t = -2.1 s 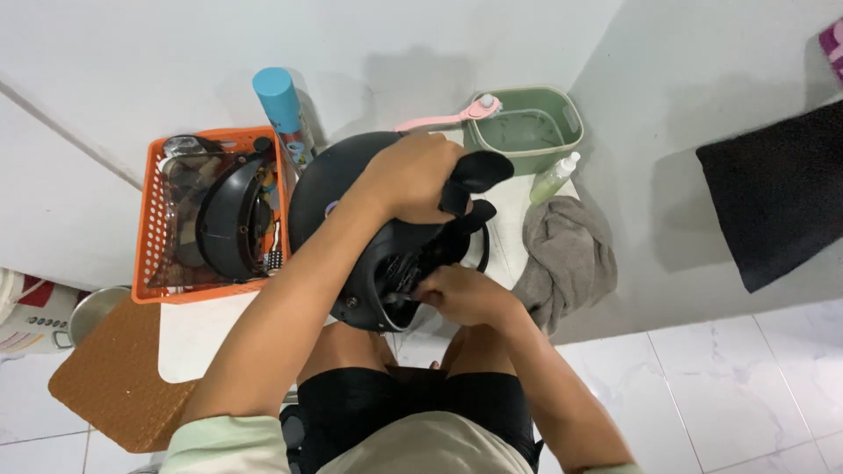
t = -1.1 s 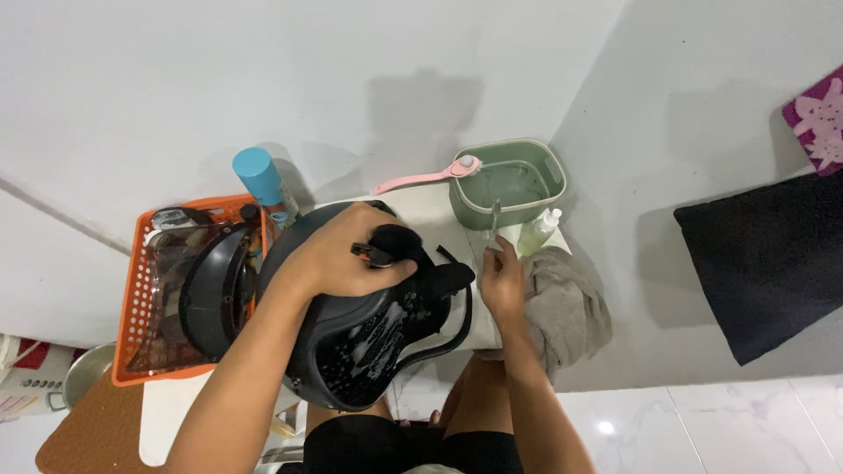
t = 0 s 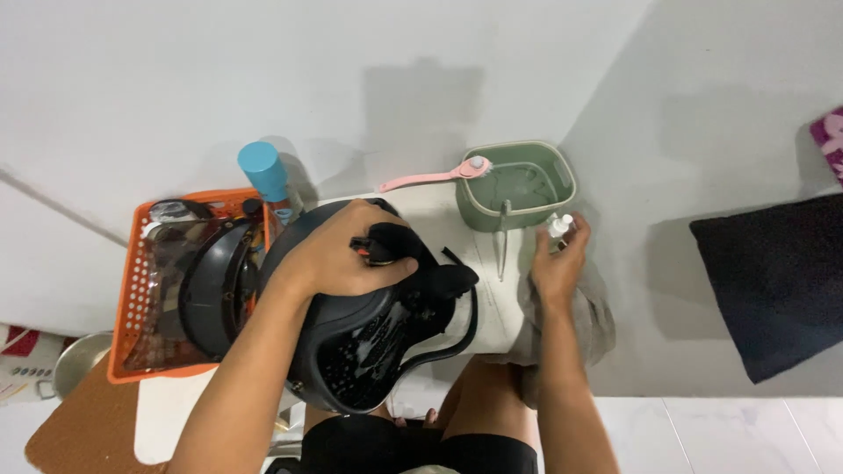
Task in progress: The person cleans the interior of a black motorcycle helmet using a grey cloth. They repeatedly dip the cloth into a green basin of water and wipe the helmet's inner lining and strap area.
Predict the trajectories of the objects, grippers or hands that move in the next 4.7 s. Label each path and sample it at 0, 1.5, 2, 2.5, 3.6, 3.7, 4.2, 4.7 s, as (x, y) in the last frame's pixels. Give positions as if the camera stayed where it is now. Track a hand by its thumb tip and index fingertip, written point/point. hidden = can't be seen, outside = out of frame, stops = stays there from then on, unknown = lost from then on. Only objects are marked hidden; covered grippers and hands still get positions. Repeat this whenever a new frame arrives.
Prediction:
clear grey toothbrush: (503, 240) (503, 240) (503, 240) (503, 240) (462, 277) (447, 293) hidden hidden
small green spray bottle: (558, 233) (435, 303) (550, 252) (553, 233) (530, 243) stops
left hand: (417, 255)/(387, 270) (433, 250)/(395, 262) (432, 253)/(398, 267) (435, 255)/(407, 268) (436, 254)/(398, 264) (436, 255)/(400, 265) (436, 255)/(401, 263) (434, 244)/(401, 257)
right hand: (542, 231)/(576, 216) (429, 320)/(429, 285) (534, 248)/(566, 221) (531, 228)/(559, 211) (467, 280)/(454, 267) (448, 292)/(439, 278) (427, 267)/(434, 285) (410, 266)/(419, 281)

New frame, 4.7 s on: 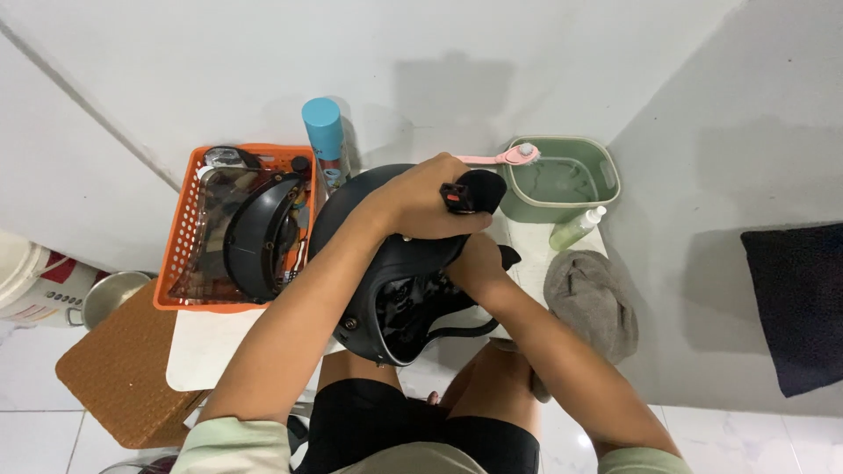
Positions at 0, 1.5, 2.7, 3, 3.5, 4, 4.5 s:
left hand: (487, 213)/(455, 220) (498, 212)/(457, 221) (494, 211)/(454, 219) (492, 210)/(455, 221) (496, 216)/(456, 223) (482, 215)/(527, 186) (504, 214)/(462, 222)
right hand: (442, 244)/(449, 259) (438, 304)/(439, 312) (468, 289)/(466, 291) (467, 296)/(465, 297) (441, 262)/(447, 259) (425, 264)/(430, 262) (404, 305)/(408, 303)

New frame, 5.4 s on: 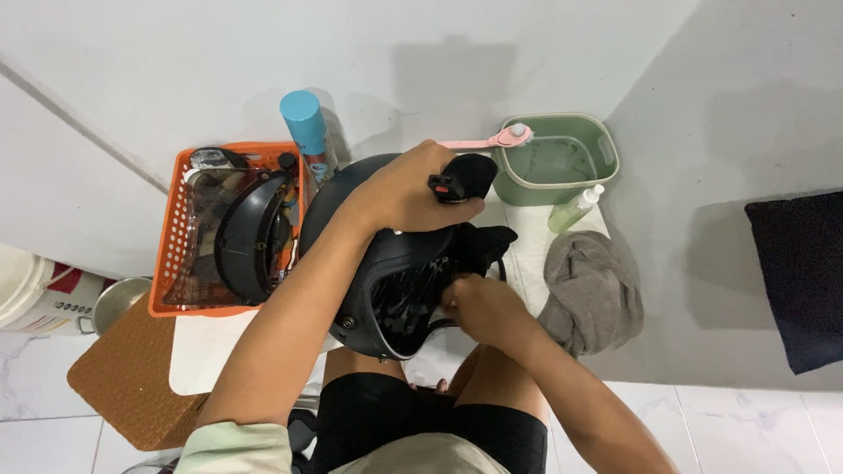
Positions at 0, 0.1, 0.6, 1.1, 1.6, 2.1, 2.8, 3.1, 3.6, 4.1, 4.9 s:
clear grey toothbrush: hidden (455, 273) hidden hidden hidden hidden hidden (447, 321) hidden hidden (461, 283)
left hand: (485, 201)/(449, 212) (489, 200)/(454, 209) (491, 199)/(457, 209) (470, 189)/(443, 199) (466, 192)/(442, 201) (468, 193)/(439, 202) (488, 200)/(447, 208) (486, 204)/(452, 209) (499, 188)/(464, 201) (494, 188)/(465, 200) (495, 201)/(461, 209)
right hand: (454, 312)/(446, 311) (485, 283)/(481, 288) (464, 246)/(468, 258) (445, 228)/(453, 230) (431, 233)/(437, 225) (411, 257)/(412, 246) (453, 294)/(459, 302) (467, 309)/(462, 311) (492, 305)/(480, 301) (503, 302)/(490, 296) (480, 282)/(483, 291)

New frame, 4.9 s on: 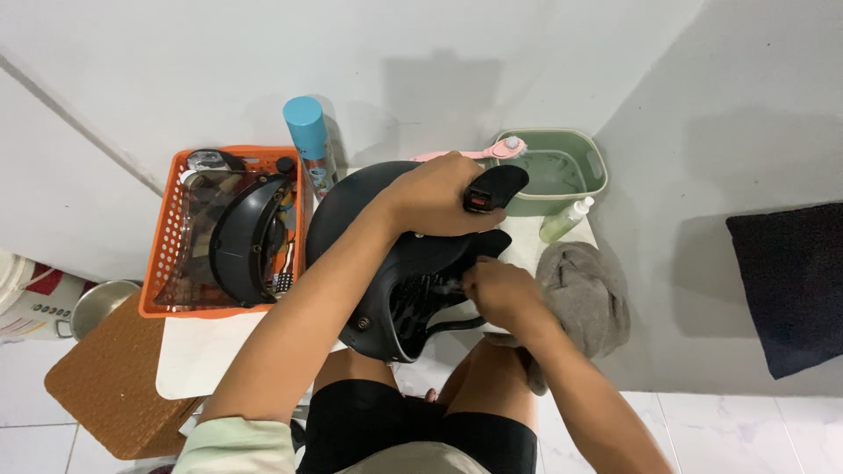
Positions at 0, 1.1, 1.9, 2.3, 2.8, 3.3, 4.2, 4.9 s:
left hand: (494, 209)/(461, 215) (499, 215)/(460, 214) (479, 179)/(443, 187) (478, 182)/(446, 189) (475, 180)/(442, 191) (485, 188)/(446, 197) (474, 189)/(435, 196) (466, 188)/(426, 194)
right hand: (474, 289)/(476, 297) (463, 233)/(469, 247) (461, 213)/(467, 224) (450, 198)/(453, 206) (443, 202)/(445, 212) (435, 210)/(437, 221) (434, 210)/(434, 226) (441, 223)/(443, 240)

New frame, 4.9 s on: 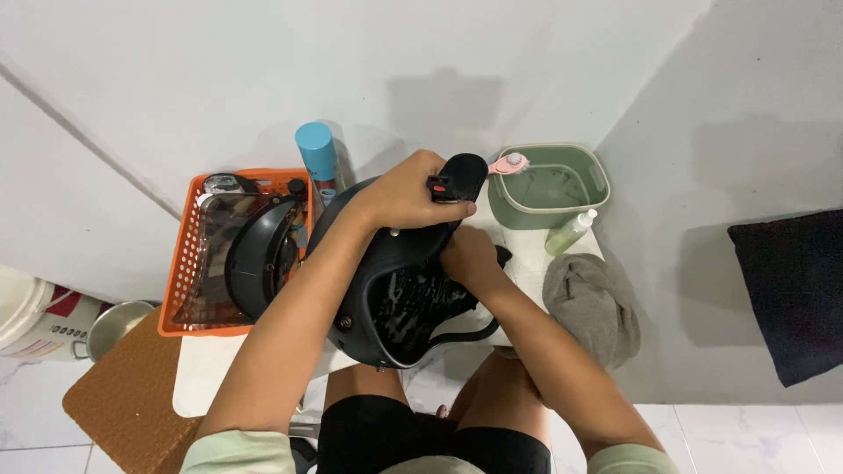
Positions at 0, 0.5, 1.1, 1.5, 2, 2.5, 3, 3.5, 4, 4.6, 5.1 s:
black motorcycle helmet: (398, 271) (404, 273) (423, 276) (427, 276) (427, 280) (412, 281) (406, 283) (408, 283) (404, 282) (397, 293) (397, 293)
clear grey toothbrush: hidden hidden (524, 275) (519, 275) (520, 271) (561, 214) (550, 213) (538, 212) (475, 265) hidden hidden
left hand: (472, 205)/(433, 212) (479, 210)/(444, 215) (489, 199)/(459, 209) (490, 204)/(458, 201) (490, 190)/(461, 201) (500, 203)/(470, 210) (488, 200)/(463, 207) (499, 216)/(471, 216) (508, 202)/(470, 211) (495, 209)/(455, 219) (496, 212)/(457, 224)
right hand: (449, 239)/(451, 255) (462, 237)/(462, 235) (538, 287)/(527, 286) (534, 296)/(527, 290) (537, 303)/(528, 286) (572, 230)/(567, 219) (546, 193)/(545, 195) (556, 236)/(548, 221) (494, 269)/(484, 263) (468, 237)/(470, 247) (443, 267)/(443, 267)

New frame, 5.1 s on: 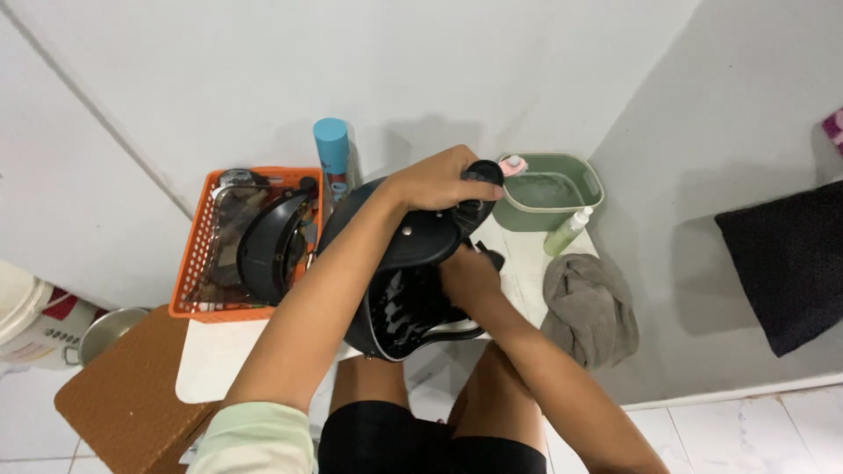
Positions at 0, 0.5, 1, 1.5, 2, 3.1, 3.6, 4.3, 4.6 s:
left hand: (502, 190)/(467, 202) (523, 213)/(483, 220) (507, 201)/(472, 212) (502, 201)/(467, 210) (519, 218)/(486, 225) (547, 243)/(511, 244) (528, 214)/(490, 220) (520, 206)/(488, 212) (524, 208)/(488, 217)
right hand: (446, 264)/(446, 266) (435, 283)/(446, 286) (442, 241)/(448, 252) (452, 283)/(451, 284) (460, 329)/(462, 343) (478, 323)/(480, 342) (484, 245)/(485, 257) (461, 246)/(462, 249) (459, 250)/(461, 250)

